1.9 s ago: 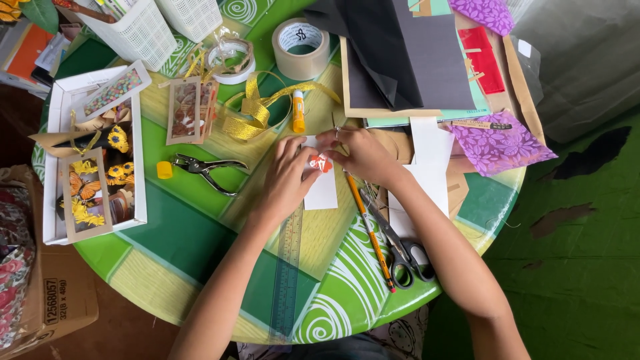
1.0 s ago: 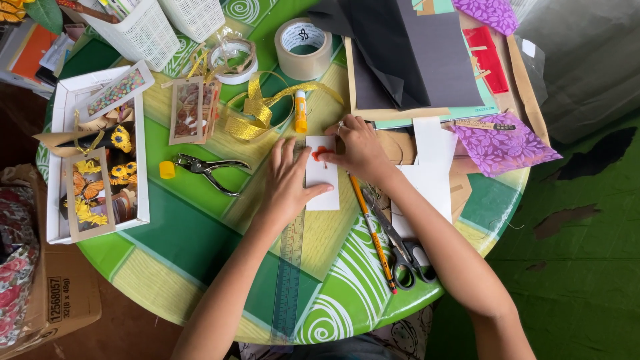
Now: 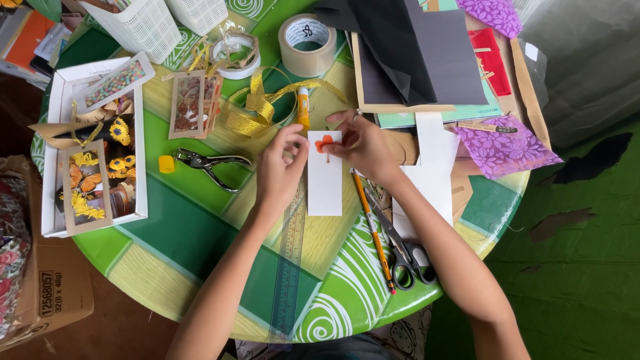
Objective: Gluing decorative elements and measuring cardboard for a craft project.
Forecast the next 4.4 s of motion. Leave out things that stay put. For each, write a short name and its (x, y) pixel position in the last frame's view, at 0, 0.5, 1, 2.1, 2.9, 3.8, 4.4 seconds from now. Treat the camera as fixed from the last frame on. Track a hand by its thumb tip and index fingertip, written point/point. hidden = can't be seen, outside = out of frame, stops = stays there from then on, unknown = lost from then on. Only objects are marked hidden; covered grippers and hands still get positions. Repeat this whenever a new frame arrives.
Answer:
glue stick: (303, 107) (306, 105) (310, 112) (347, 124) (346, 122) (352, 126) (355, 121)
left hand: (308, 146)/(303, 129) (321, 118)/(304, 104) (291, 130)/(292, 118) (356, 161)/(332, 138) (341, 148)/(325, 134) (323, 141)/(344, 173) (335, 146)/(346, 166)
right hand: (324, 154)/(329, 124) (364, 105)/(359, 96) (340, 117)/(342, 138) (343, 119)/(343, 127) (341, 119)/(341, 125) (351, 121)/(348, 133) (352, 119)/(348, 131)

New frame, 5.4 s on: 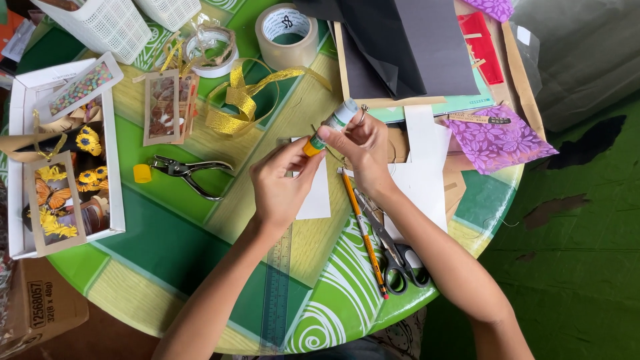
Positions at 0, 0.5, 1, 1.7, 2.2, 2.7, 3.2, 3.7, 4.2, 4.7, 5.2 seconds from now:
glue stick: (330, 128) (337, 119) (300, 141) (288, 138) (298, 143) (299, 145) (301, 149) (249, 123) (198, 135) stops
left hand: (319, 150)/(314, 136) (334, 155)/(308, 124) (296, 134)/(308, 118) (294, 135)/(292, 122) (319, 146)/(301, 131) (301, 139)/(305, 129) (324, 154)/(302, 141) (282, 129)/(260, 113) (212, 140)/(189, 112) (216, 106)/(185, 72) (300, 176)/(301, 149)
right hand: (318, 129)/(329, 136) (324, 118)/(340, 128) (308, 151)/(297, 141) (297, 172)/(293, 162) (293, 167)/(306, 153) (307, 175)/(299, 168) (306, 153)/(317, 154) (291, 166)/(300, 135) (307, 148)/(323, 147) (322, 135)/(323, 140) (314, 155)/(319, 147)

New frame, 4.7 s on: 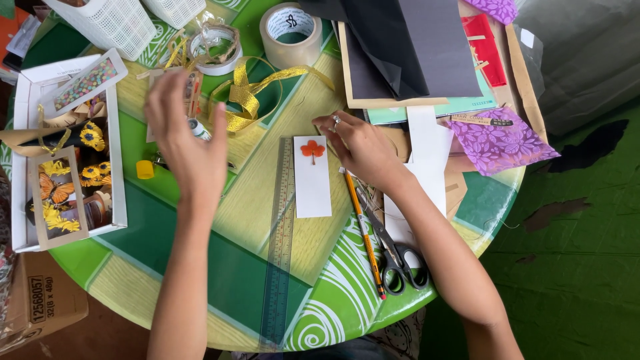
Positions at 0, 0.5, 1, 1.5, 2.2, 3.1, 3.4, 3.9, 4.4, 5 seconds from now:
orange flower sticker: (312, 150) (312, 150) (315, 151) (318, 137) (312, 134) (309, 135) (309, 136) (310, 136) (312, 137) (311, 151)
white rectangular card: (312, 177) (316, 181) (315, 180) (314, 165) (315, 162) (312, 163) (313, 163) (313, 162) (318, 163) (316, 177)
left hand: (220, 102)/(190, 68) (302, 175)/(304, 147) (307, 175)/(291, 123) (312, 138)/(315, 145) (309, 136)/(314, 137) (305, 137)/(309, 129) (304, 138)/(309, 130) (305, 138)/(310, 129) (308, 140)/(312, 130) (309, 155)/(298, 125)
right hand: (325, 133)/(326, 139) (316, 153)/(321, 146) (318, 154)/(314, 117) (319, 141)/(329, 96) (324, 136)/(328, 97) (325, 134)/(327, 98) (325, 135)/(326, 99) (325, 137)/(326, 100) (324, 136)/(326, 104) (323, 148)/(315, 128)

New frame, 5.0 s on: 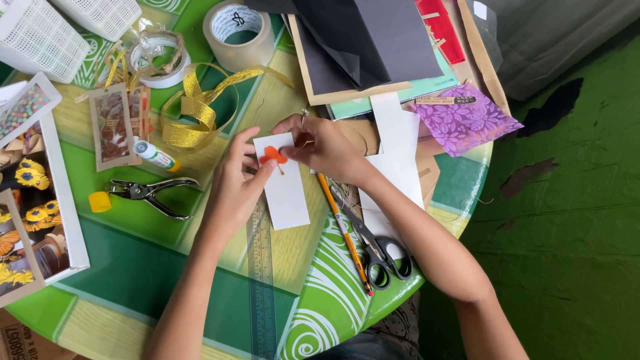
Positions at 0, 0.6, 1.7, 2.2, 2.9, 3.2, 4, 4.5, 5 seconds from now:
white rectangular card: (283, 182) (287, 195) stops
stack of black, grey and tan paper sheets: (362, 44) (362, 44) (382, 34) (371, 30) (366, 34) (419, 18) (403, 21) (364, 35) (380, 29)
left hand: (271, 161)/(255, 130) (271, 161)/(253, 134) (259, 153)/(256, 135) (262, 156)/(260, 140) (266, 158)/(264, 144) stops
right hand: (286, 151)/(275, 130) (303, 122)/(307, 80) (391, 49)/(393, 28) (382, 60)/(376, 25) (349, 85)/(345, 60) (436, 33)/(428, 59) (411, 32)/(415, 65) (330, 99)/(348, 50) (374, 63)/(374, 71)

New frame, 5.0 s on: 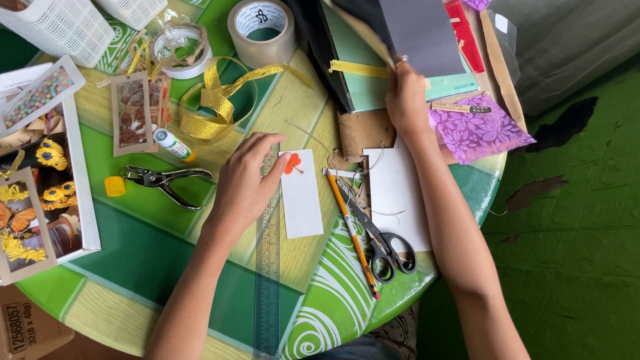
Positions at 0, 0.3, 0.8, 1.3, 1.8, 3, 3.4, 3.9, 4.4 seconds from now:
stack of black, grey and tan paper sheets: (405, 36) (428, 26) (452, 29) (452, 29) (450, 28) (388, 41) stops
right hand: (396, 69)/(395, 77) (428, 51)/(429, 72) (446, 50)/(436, 62) (445, 51)/(436, 61) (444, 51)/(438, 69) (404, 92)/(386, 60) (407, 87)/(392, 57) (407, 79)/(389, 58) (407, 77)/(388, 59)

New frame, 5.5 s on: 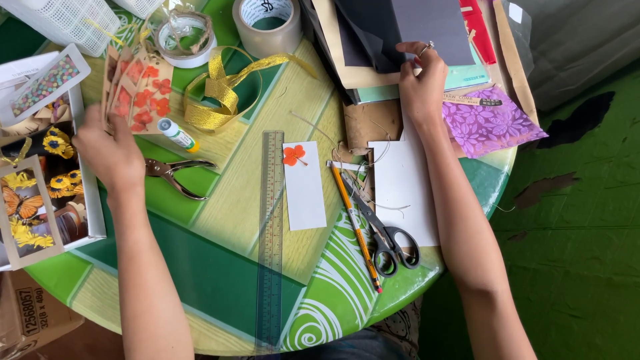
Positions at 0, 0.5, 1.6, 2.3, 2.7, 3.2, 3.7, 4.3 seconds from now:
orange flower sticker: (294, 155) (294, 155) (294, 155) (296, 158) (299, 166) (309, 164) (305, 163) (296, 142)
white rectangular card: (304, 186) (304, 186) (304, 186) (304, 186) (304, 186) (304, 186) (300, 191) (289, 183)
bunch of kraft bookmarks with gold ribbons: (130, 92) (145, 96) (133, 91) (130, 107) stops
left hand: (108, 115)/(117, 113) (163, 131)/(143, 109) (125, 117)/(114, 105) (284, 173)/(292, 161) (288, 172)/(294, 166) (300, 172)/(304, 161) (297, 174)/(284, 146) (295, 152)/(284, 137)
right hand: (414, 67)/(395, 49) (415, 68)/(396, 49) (415, 68)/(396, 49) (309, 145)/(299, 143) (303, 147)/(299, 143) (307, 145)/(301, 139) (309, 147)/(309, 142) (301, 136)/(299, 129)

